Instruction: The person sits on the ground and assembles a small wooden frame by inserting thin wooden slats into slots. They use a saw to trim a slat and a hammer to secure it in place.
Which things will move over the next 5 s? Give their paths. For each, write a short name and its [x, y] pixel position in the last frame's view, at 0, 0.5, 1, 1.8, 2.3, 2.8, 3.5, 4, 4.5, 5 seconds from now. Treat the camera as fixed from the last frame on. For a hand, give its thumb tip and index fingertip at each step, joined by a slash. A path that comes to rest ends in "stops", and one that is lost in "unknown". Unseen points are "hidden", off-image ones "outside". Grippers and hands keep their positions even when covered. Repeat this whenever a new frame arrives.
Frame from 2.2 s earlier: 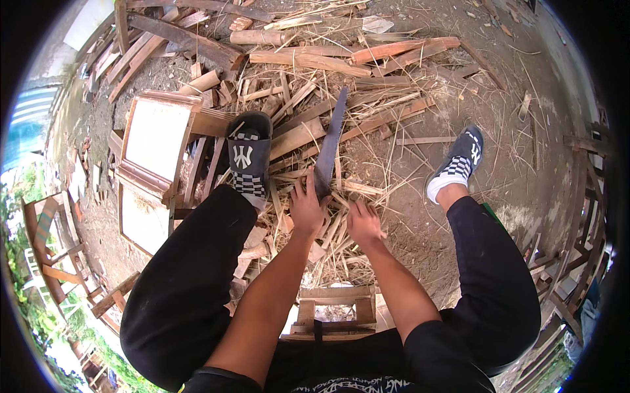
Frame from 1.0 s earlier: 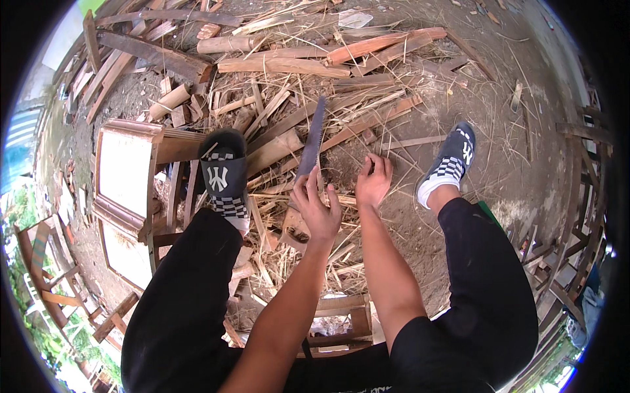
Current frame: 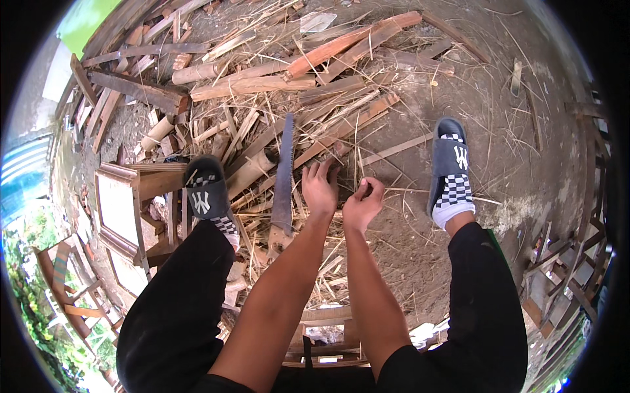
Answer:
bunch of small nails: [366, 189] [377, 193] [384, 177] [395, 173] [598, 192] hidden [557, 369] [565, 353] outside outside
left hand: [335, 170]/[330, 160] [333, 169]/[330, 167] [330, 176]/[326, 177] [314, 197]/[321, 202] [77, 217]/[225, 236] unknown
right hand: [365, 182]/[367, 179] [374, 184]/[377, 182] [380, 172]/[382, 167] [388, 164]/[390, 163] unknown

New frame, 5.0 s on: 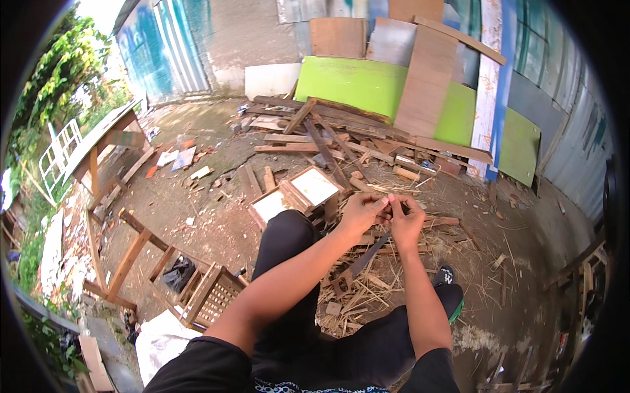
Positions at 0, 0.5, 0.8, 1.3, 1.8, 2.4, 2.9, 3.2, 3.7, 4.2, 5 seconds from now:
thin wooden slat: hidden hidden hidden hidden hidden hidden hidden hidden [183, 306] [205, 299] [208, 302]
bunch of small nails: [388, 207] [377, 207] [334, 202] [299, 203] [296, 211] [262, 195] [210, 218] [197, 226] [223, 240] hidden hidden
left hand: [387, 199]/[388, 204] [260, 182]/[262, 187] [288, 210]/[285, 211] [274, 213]/[274, 213] [292, 205]/[294, 207] [251, 188]/[257, 189] [181, 224]/[188, 225] [183, 255]/[186, 258] [191, 266]/[192, 267] [220, 269]/[217, 266] [224, 273]/[222, 271]
right hand: [395, 195]/[393, 200] [386, 191]/[383, 194] [332, 198]/[334, 200] [296, 197]/[297, 196] [295, 203]/[296, 203] [256, 183]/[257, 183] [205, 208]/[206, 210] [192, 214]/[192, 215] [218, 232]/[218, 232] [222, 259]/[221, 257] [227, 267]/[224, 264]

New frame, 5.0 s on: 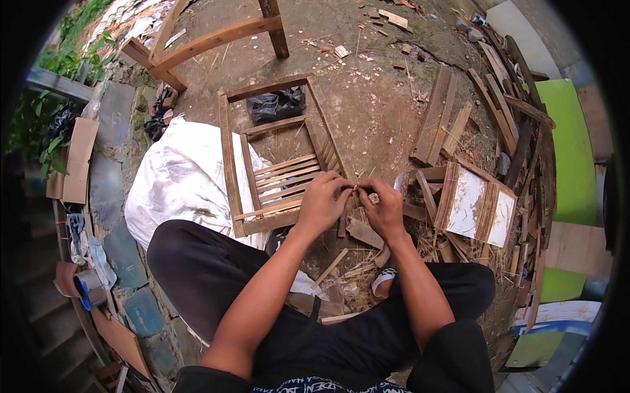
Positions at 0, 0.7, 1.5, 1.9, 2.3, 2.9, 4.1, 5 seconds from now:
claw hammer with wooden handle: hidden hidden hidden hidden hidden hidden [419, 154] [379, 215]
right hand: [360, 191]/[362, 184] [359, 195]/[360, 188] [361, 196]/[363, 190] [360, 198]/[361, 191] [360, 201]/[360, 191] [361, 204]/[363, 202] [411, 183]/[401, 184] [385, 252]/[391, 225]

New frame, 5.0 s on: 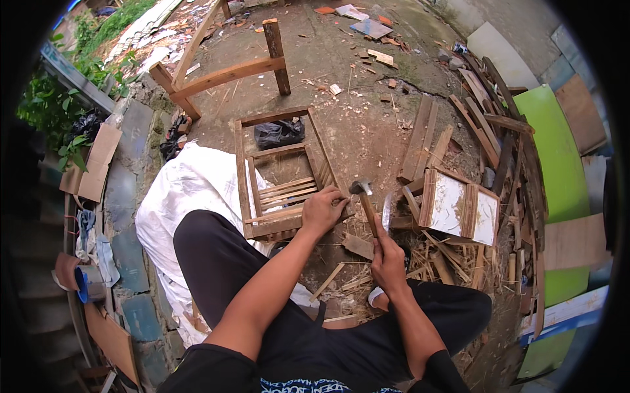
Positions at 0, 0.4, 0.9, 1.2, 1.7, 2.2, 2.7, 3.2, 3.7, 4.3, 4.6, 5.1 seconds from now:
claw hammer with wooden handle: [367, 208] [370, 202] [365, 201] [361, 207] [362, 203] [366, 201] [364, 209] [376, 205] [367, 219] [358, 226] stops
thin wooden slat: [295, 211] [295, 206] [295, 206] [295, 206] [293, 205] [293, 206] [294, 205] [294, 204] [301, 199] [296, 200] [299, 196] [299, 194]
left hand: [347, 200]/[342, 198] [345, 197]/[343, 193] [343, 197]/[340, 194] [344, 198]/[340, 195] [344, 198]/[340, 194] [338, 197]/[339, 193] [332, 195]/[334, 190] [336, 196]/[336, 189] [313, 198]/[301, 197] [306, 198]/[290, 199] [305, 196]/[291, 197] [306, 192]/[301, 190]
right hand: [375, 243]/[378, 214] [377, 237]/[379, 208] [374, 238]/[375, 209] [373, 242]/[370, 213] [372, 242]/[371, 212] [374, 239]/[374, 209] [374, 242]/[375, 214] [375, 231]/[382, 206] [367, 235]/[373, 226] [362, 240]/[365, 233] [373, 214]/[373, 203] [444, 215]/[448, 213]

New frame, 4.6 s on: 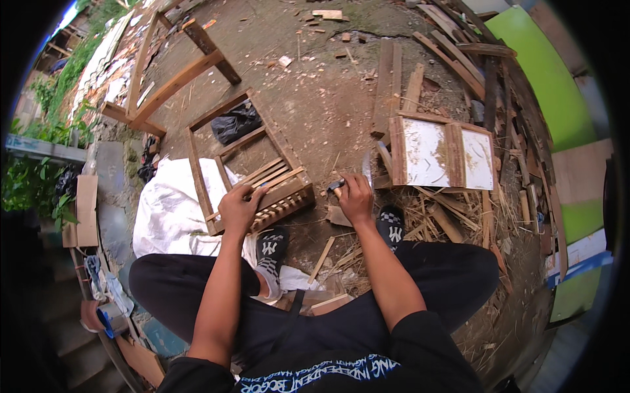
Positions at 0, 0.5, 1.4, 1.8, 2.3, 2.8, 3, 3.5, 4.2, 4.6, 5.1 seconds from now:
claw hammer with wooden handle: [338, 191] [338, 191] [338, 191] [338, 191] [338, 191] [338, 191] [338, 191] [338, 191] [338, 191] [338, 191] [348, 199]
left hand: [265, 189]/[252, 193] [265, 184]/[260, 183] [196, 197]/[199, 195] [220, 207]/[218, 203] [223, 207]/[222, 202] [223, 209]/[222, 204] [223, 208]/[222, 204] [220, 215]/[218, 209] [222, 216]/[218, 209] [221, 215]/[216, 213] [217, 215]/[214, 213]
right hand: [348, 186]/[344, 174] [428, 169]/[433, 165] [438, 148]/[441, 149] [338, 127]/[335, 118] [227, 208]/[223, 204] [225, 210]/[219, 208] [224, 210]/[217, 209] [230, 213]/[214, 211] [226, 215]/[214, 212] [325, 142]/[324, 139] [356, 220]/[361, 205]

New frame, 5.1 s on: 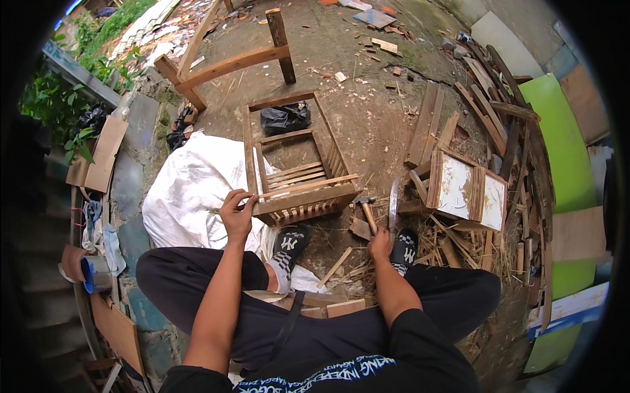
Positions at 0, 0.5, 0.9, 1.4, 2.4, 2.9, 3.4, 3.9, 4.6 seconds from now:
claw hammer with wooden handle: [369, 216] [399, 176] [274, 207] [269, 200] [274, 197] [272, 200] [270, 204] [272, 201] [272, 197]
thin wooden slat: [306, 187] [302, 187] [303, 190] [300, 189] [299, 189] [299, 189] [298, 188] [300, 189] [292, 191]
right hand: [372, 238]/[378, 225] [389, 195]/[388, 197] [310, 237]/[294, 212] [299, 233]/[285, 207] [304, 229]/[291, 202] [303, 230]/[290, 204] [304, 234]/[287, 209] [303, 234]/[288, 208] [305, 231]/[292, 203]

